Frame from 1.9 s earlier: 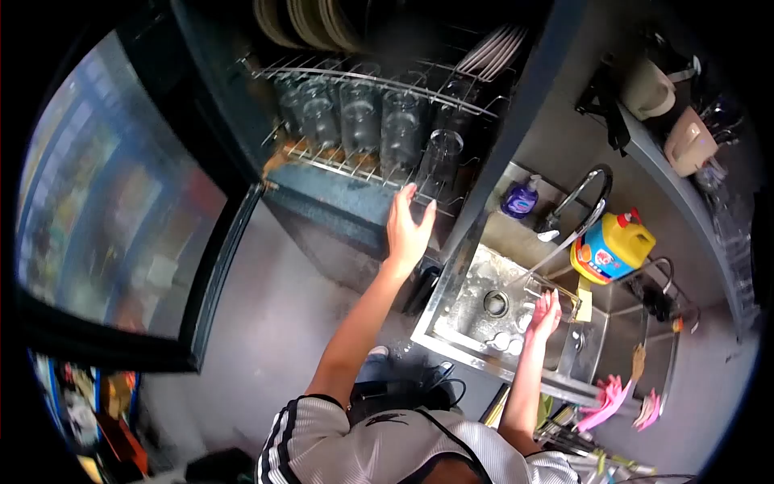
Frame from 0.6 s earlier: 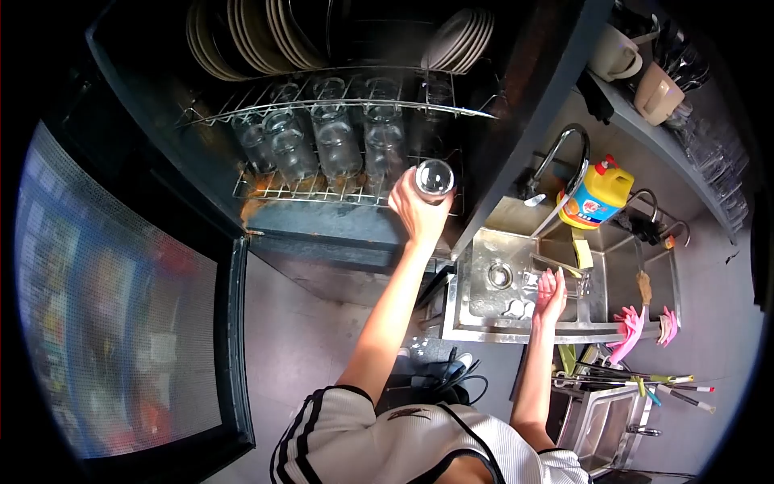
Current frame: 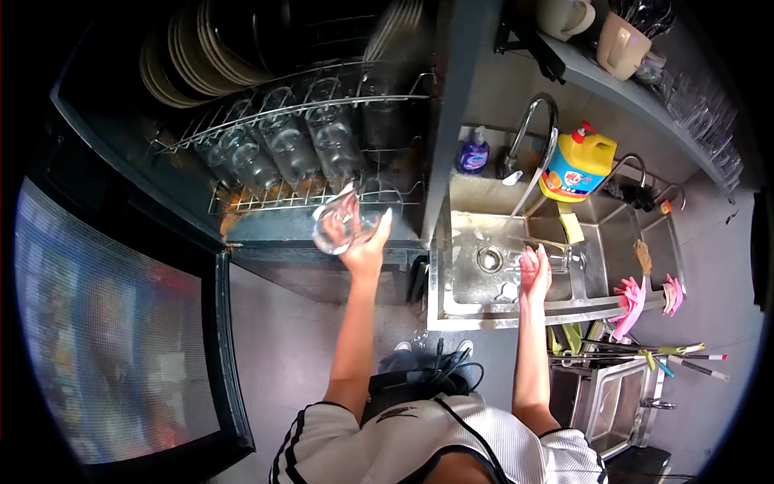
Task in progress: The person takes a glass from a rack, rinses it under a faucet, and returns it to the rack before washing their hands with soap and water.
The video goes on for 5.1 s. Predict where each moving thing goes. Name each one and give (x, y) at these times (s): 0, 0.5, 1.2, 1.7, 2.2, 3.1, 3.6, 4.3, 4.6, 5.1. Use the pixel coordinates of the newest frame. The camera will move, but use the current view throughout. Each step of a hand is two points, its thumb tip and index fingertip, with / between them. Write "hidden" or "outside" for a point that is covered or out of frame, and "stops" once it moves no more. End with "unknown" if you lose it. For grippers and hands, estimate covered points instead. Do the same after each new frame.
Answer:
tall clear drinking glass: (353, 220) (535, 246) (556, 237) (546, 233) (516, 242) (371, 191) (384, 170) (380, 141) (383, 154) (382, 159)
tall clear drinking glass: (550, 258) (608, 248) (581, 244) (566, 241) (555, 246) (362, 198) (370, 159) (377, 122) (381, 133) (376, 140)
left hand: (386, 218)/(340, 203) (532, 263)/(528, 227) (544, 240)/(562, 216) (555, 239)/(572, 203) (481, 242)/(484, 235) (355, 179)/(364, 185) (377, 186)/(372, 180) (365, 196)/(358, 184) (298, 175)/(267, 171) (312, 173)/(277, 171)
right hand: (541, 251)/(540, 250) (613, 259)/(604, 239) (584, 250)/(571, 235) (576, 247)/(556, 227) (552, 260)/(549, 229) (353, 207)/(374, 164) (352, 180)/(383, 147) (360, 148)/(391, 124) (369, 166)/(409, 142) (363, 200)/(401, 168)

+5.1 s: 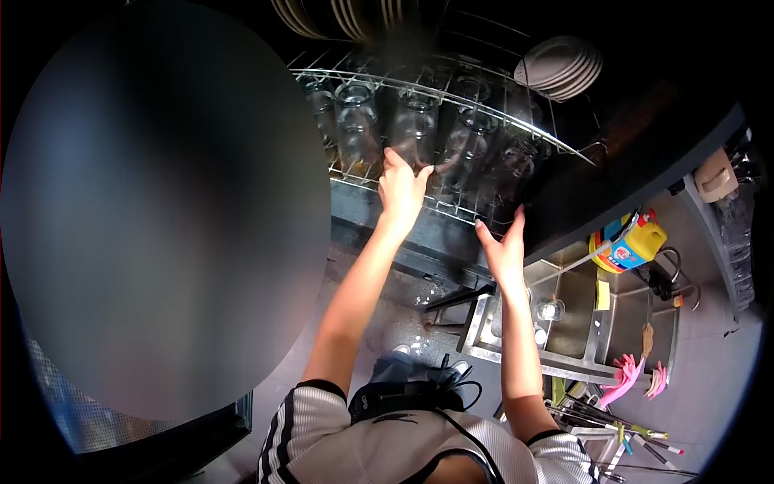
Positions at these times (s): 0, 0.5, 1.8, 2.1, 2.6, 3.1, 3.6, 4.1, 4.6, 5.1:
slim clear drinking glass: (321, 111) (321, 111) (320, 109) (304, 103) (306, 103) (307, 101) (325, 100) stops
left hand: (428, 169)/(388, 151) (319, 149)/(292, 135) (330, 136)/(302, 112) (330, 154)/(310, 128) (338, 125)/(300, 134) (333, 128)/(292, 118) (338, 132)/(300, 110) (337, 131)/(303, 109) (341, 134)/(303, 104) (339, 136)/(309, 102)
right hand: (481, 223)/(522, 205) (498, 244)/(513, 225) (509, 306)/(506, 305) (535, 309)/(531, 310) (539, 309)/(534, 313) (499, 291)/(498, 291) (486, 290)/(484, 289) (482, 292)/(481, 291) (490, 292)/(489, 292) (501, 300)/(500, 300)

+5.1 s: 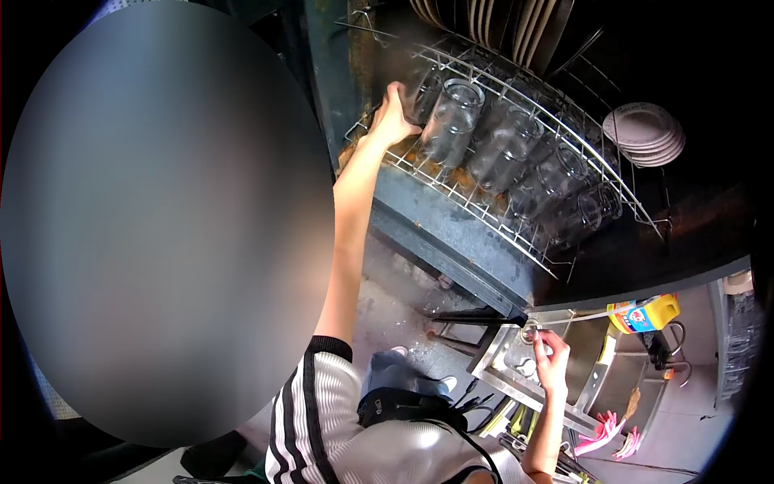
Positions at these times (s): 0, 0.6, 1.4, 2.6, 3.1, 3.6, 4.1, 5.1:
short faceted glass tumbler: hidden hidden hidden (549, 336) (572, 326) (568, 315) (558, 327) (558, 324)
left hand: (422, 129)/(400, 84) (421, 129)/(403, 93) (378, 265)/(378, 260) (551, 335)/(544, 323) (578, 325)/(576, 316) (554, 302)/(553, 304) (546, 318)/(545, 316) (541, 320)/(539, 319)
right hand: (537, 337)/(535, 336) (540, 341)/(538, 341) (594, 327)/(587, 323) (552, 336)/(550, 336) (580, 318)/(568, 312) (560, 319)/(572, 311) (556, 337)/(569, 325) (557, 334)/(553, 329)

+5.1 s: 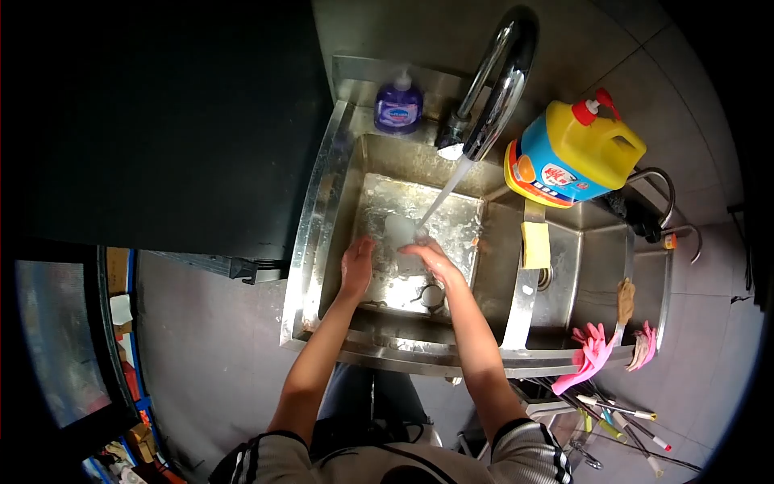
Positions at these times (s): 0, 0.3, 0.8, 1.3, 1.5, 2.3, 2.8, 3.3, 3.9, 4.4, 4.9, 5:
short faceted glass tumbler: (408, 236) (428, 265) (434, 217) (416, 222) (413, 222) (419, 215) (441, 229) (396, 209) (468, 218) (406, 240) (448, 221) (449, 217)
left hand: (369, 242)/(371, 239) (376, 241)/(376, 237) (441, 217)/(439, 215) (403, 211)/(417, 213) (398, 206)/(410, 204) (404, 195)/(408, 199) (441, 210)/(437, 209) (404, 211)/(392, 202) (471, 214)/(466, 204) (402, 182)/(394, 196) (454, 223)/(451, 224) (455, 222)/(451, 220)
right hand: (406, 252)/(407, 244) (420, 263)/(423, 258) (423, 228)/(445, 202) (407, 241)/(427, 211) (423, 236)/(428, 212) (411, 206)/(409, 209) (451, 218)/(446, 223) (409, 195)/(410, 201) (469, 204)/(449, 199) (403, 220)/(396, 216) (439, 231)/(454, 207) (441, 228)/(462, 206)

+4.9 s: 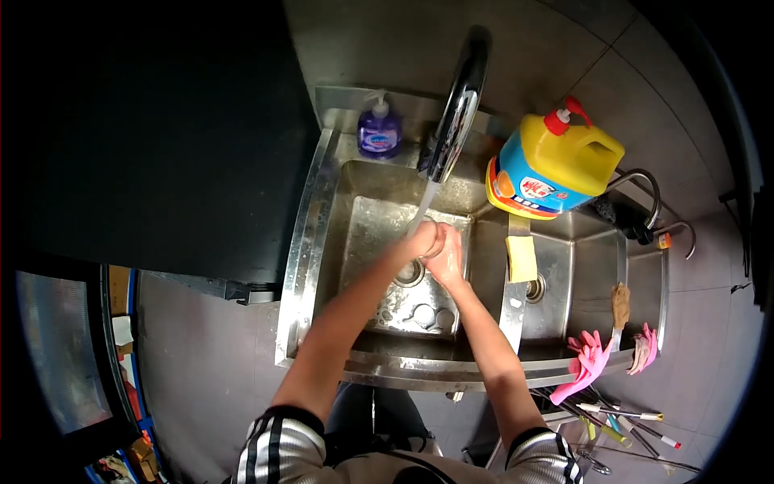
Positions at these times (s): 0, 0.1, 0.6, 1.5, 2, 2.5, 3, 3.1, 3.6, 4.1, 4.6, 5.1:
short faceted glass tumbler: (432, 241) (433, 236) (404, 235) (404, 234) (408, 246) (412, 241) (423, 231) (429, 223) (391, 232) (393, 241) (409, 251) (360, 256)
left hand: (439, 242)/(437, 243) (439, 241)/(436, 239) (391, 224)/(412, 227) (390, 215)/(397, 219) (390, 225)/(408, 223) (395, 227)/(418, 222) (407, 210)/(423, 210) (417, 207)/(434, 207) (365, 233)/(386, 218) (382, 233)/(397, 224) (400, 247)/(400, 238) (377, 268)/(353, 238)
right hand: (423, 250)/(436, 227) (425, 248)/(443, 225) (397, 251)/(419, 225) (395, 227)/(396, 227) (398, 249)/(405, 241) (385, 245)/(415, 218) (408, 232)/(436, 207) (422, 235)/(447, 202) (385, 243)/(395, 208) (425, 177)/(418, 177) (439, 223)/(428, 227) (406, 274)/(390, 280)

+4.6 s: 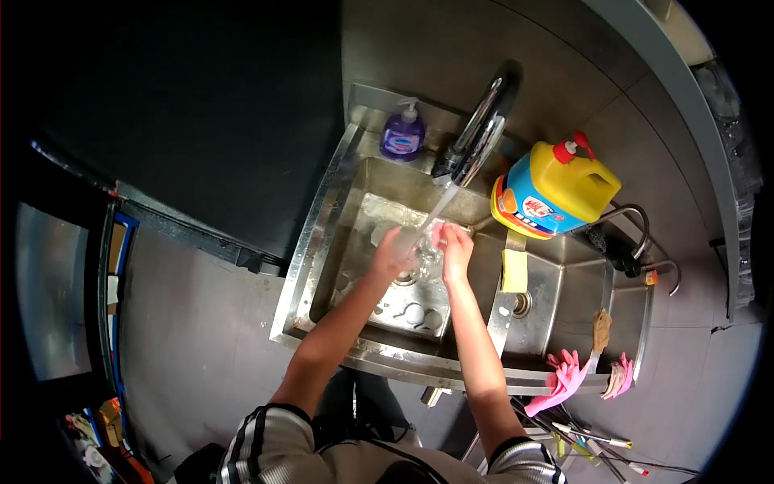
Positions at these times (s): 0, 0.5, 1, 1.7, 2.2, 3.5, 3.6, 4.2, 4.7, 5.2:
short faceted glass tumbler: (414, 248) (374, 244) (250, 289) (90, 147) (103, 141) (101, 150) (101, 150) (101, 150) hidden hidden
black-framed glass cabinet door: (56, 296) (56, 296) (56, 296) (56, 296) (56, 296) hidden hidden hidden (130, 172) (172, 190)
left hand: (407, 243)/(408, 236) (388, 257)/(369, 226) (259, 294)/(275, 278) (101, 143)/(91, 143) (112, 145)/(102, 136) unknown
right hand: (447, 225)/(437, 227) (412, 266)/(396, 270) (414, 290)/(402, 289) (427, 297)/(419, 295) (398, 292)/(392, 289) (408, 262)/(397, 261) (419, 266)/(408, 265) (463, 285)/(453, 282) (453, 251)/(438, 250) (414, 206)/(409, 213)

